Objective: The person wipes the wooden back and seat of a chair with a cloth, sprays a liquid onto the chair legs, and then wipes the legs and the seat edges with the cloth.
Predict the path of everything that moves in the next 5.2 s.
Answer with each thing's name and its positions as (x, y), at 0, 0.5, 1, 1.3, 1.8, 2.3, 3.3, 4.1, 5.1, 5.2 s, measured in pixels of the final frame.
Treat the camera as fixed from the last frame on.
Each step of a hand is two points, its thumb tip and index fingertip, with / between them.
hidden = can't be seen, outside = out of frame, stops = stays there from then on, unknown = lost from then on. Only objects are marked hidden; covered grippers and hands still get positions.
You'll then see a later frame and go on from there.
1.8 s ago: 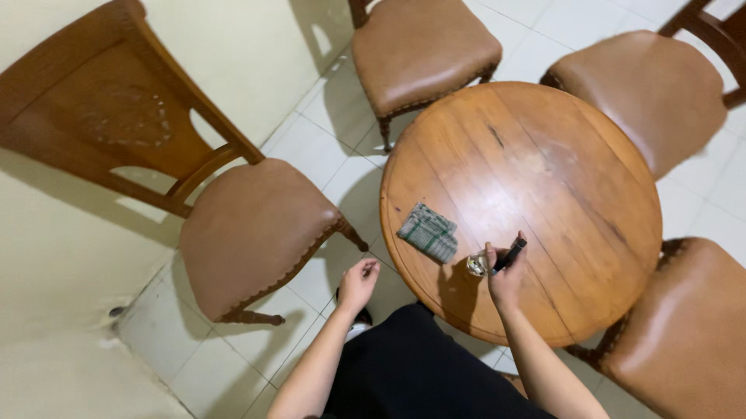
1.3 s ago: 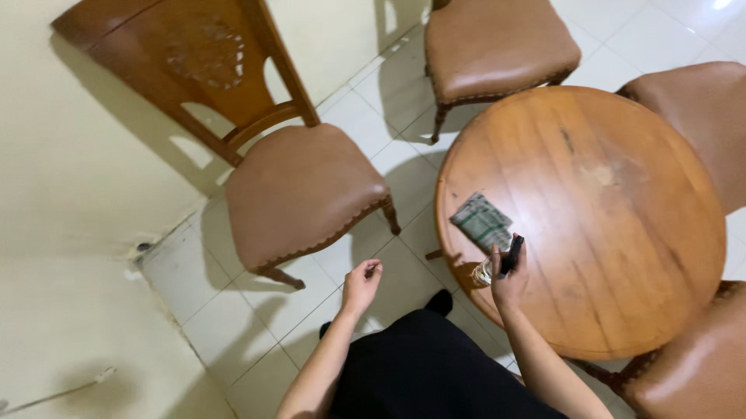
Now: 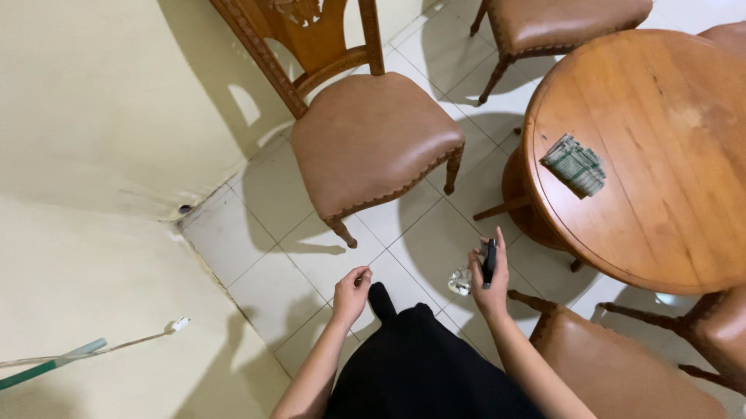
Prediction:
clear spray bottle with black trigger: (474, 272) (476, 302) (448, 256) (440, 249) (445, 234) (408, 260) (359, 286) (437, 238) (441, 259) (442, 261)
left hand: (369, 272)/(368, 270) (402, 294)/(401, 284) (397, 245)/(397, 237) (389, 242)/(389, 234) (383, 250)/(383, 243) (375, 253)/(375, 248) (326, 273)/(323, 268) (395, 242)/(395, 236) (409, 261)/(405, 247) (422, 272)/(416, 246)
right hand: (474, 257)/(495, 234) (472, 284)/(478, 268) (447, 238)/(449, 227) (442, 229)/(441, 221) (445, 212)/(443, 212) (399, 242)/(395, 238) (339, 275)/(343, 270) (436, 217)/(436, 214) (440, 238)/(442, 236) (441, 241)/(445, 234)

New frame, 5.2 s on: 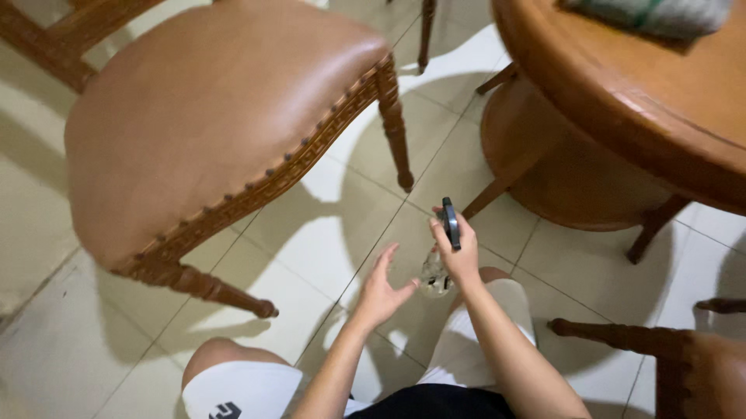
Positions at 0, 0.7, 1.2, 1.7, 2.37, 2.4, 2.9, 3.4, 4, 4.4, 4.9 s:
clear spray bottle with black trigger: (443, 255) (444, 203) (419, 204) hidden hidden hidden outside outside outside stops
green and grey checked cloth: (653, 15) (653, 15) (653, 15) (653, 15) (653, 15) (653, 15) (653, 15) (554, 105) (618, 65) (474, 100) (345, 227)
left hand: (417, 283)/(394, 244) (436, 270)/(429, 229) (419, 310)/(412, 241) outside/(481, 304) outside/(736, 24) outside/(711, 33) (625, 104)/(600, 53) (572, 120)/(572, 105) (616, 8)/(622, 22) (460, 61)/(432, 87) (300, 243)/(305, 198)
right hand: (432, 221)/(435, 211) (425, 223)/(449, 193) (410, 283)/(428, 251) (508, 413)/(524, 329) outside outside outside outside outside/(702, 106) outside (332, 149)/(337, 186)

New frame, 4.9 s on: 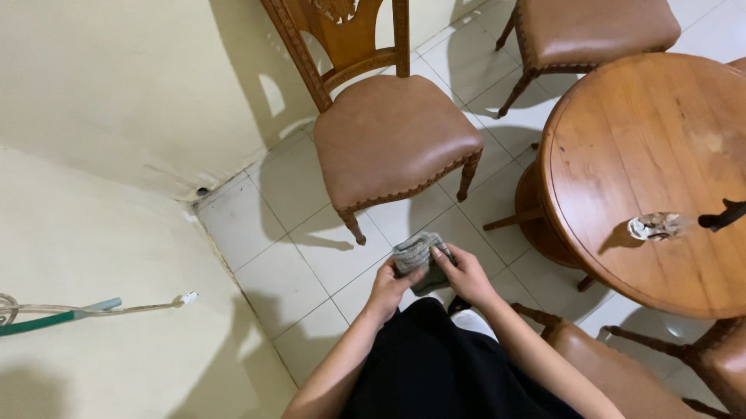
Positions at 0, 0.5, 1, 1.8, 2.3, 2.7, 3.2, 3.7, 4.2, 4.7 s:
green and grey checked cloth: (422, 260) (426, 278) (440, 263) (419, 230) (426, 241) (442, 213) (393, 201) (333, 222) (377, 209) (443, 181)
left hand: (421, 271)/(418, 253) (411, 263)/(415, 255) (426, 257)/(425, 252) (412, 230)/(404, 217) (420, 240)/(410, 226) (424, 237)/(420, 223) (405, 226)/(396, 205) (351, 236)/(326, 224) (395, 230)/(373, 212) (460, 206)/(443, 183)
right hand: (434, 254)/(429, 256) (427, 274)/(425, 267) (446, 264)/(438, 254) (423, 230)/(419, 222) (434, 246)/(428, 236) (441, 225)/(441, 213) (383, 217)/(387, 202) (338, 243)/(326, 226) (380, 231)/(372, 213) (443, 198)/(440, 179)

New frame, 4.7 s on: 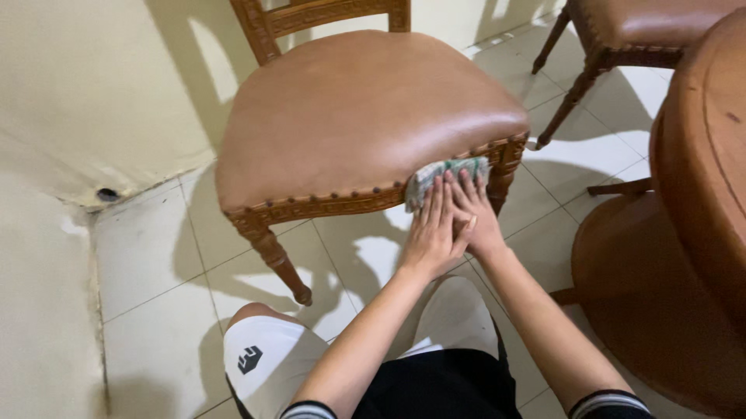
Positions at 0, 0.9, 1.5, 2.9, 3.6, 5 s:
green and grey checked cloth: (446, 182) (456, 180) (345, 204) (267, 237) (270, 251) (289, 290)
left hand: (473, 224)/(446, 183) (472, 227)/(451, 185) (360, 251)/(329, 213) (290, 272)/(240, 243) (270, 278)/(255, 253) (275, 283)/(275, 278)
right hand: (444, 214)/(442, 181) (430, 214)/(442, 181) (335, 254)/(332, 215) (280, 276)/(260, 253) (289, 262)/(293, 238) (294, 294)/(303, 278)

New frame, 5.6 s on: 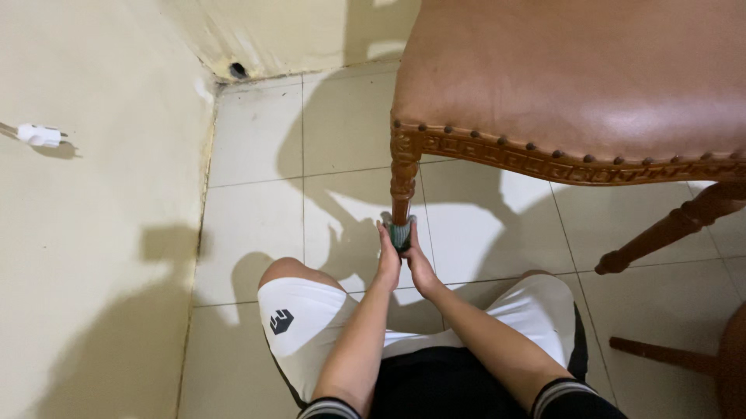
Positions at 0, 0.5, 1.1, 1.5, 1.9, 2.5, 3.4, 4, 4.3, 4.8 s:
green and grey checked cloth: (399, 233) (399, 222) (406, 201) (415, 189) (430, 157) (611, 183) (498, 151) outside outside (701, 190)
left hand: (380, 229)/(383, 221) (378, 224)/(398, 210) (385, 202)/(390, 184) (420, 203)/(395, 179) (432, 172)/(400, 141) (593, 195)/(584, 158) (475, 168)/(463, 134) (729, 185)/outside outside (675, 223)/(709, 194)
right hand: (404, 253)/(416, 217) (410, 240)/(418, 208) (420, 220)/(428, 188) (426, 205)/(433, 185) (445, 186)/(458, 175) (629, 198)/(645, 179) (463, 197)/(483, 156) (742, 202)/outside outside (726, 206)/(741, 189)

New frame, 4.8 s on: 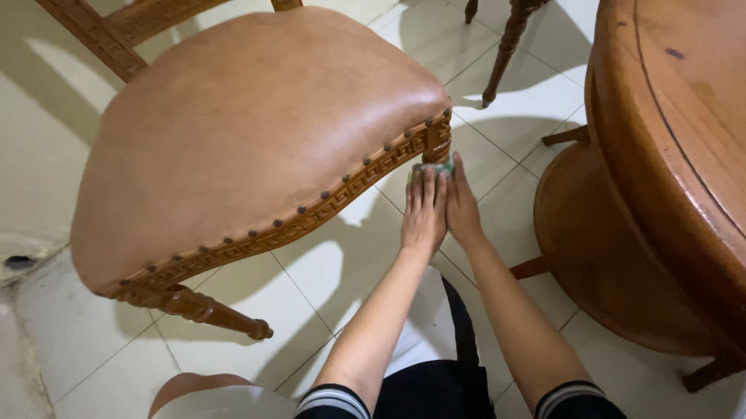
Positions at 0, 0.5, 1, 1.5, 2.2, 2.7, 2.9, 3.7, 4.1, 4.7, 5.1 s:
green and grey checked cloth: (434, 173) (434, 224) (435, 227) (432, 236) (436, 188) (439, 194) (439, 213) (450, 144) (426, 169) (225, 257) (175, 284)
left hand: (437, 206)/(440, 175) (436, 253)/(426, 224) (441, 244)/(416, 221) (434, 256)/(421, 237) (436, 199)/(420, 183) (441, 209)/(417, 187) (441, 218)/(417, 196) (447, 192)/(423, 173) (409, 207)/(395, 194) (192, 303)/(184, 298) (159, 327)/(160, 321)
right hand: (452, 180)/(459, 159) (439, 235)/(453, 209) (440, 242)/(452, 218) (438, 246)/(445, 225) (446, 201)/(460, 174) (445, 211)/(459, 186) (440, 225)/(455, 198) (452, 152)/(466, 120) (423, 180)/(434, 146) (194, 297)/(186, 255) (149, 332)/(131, 299)

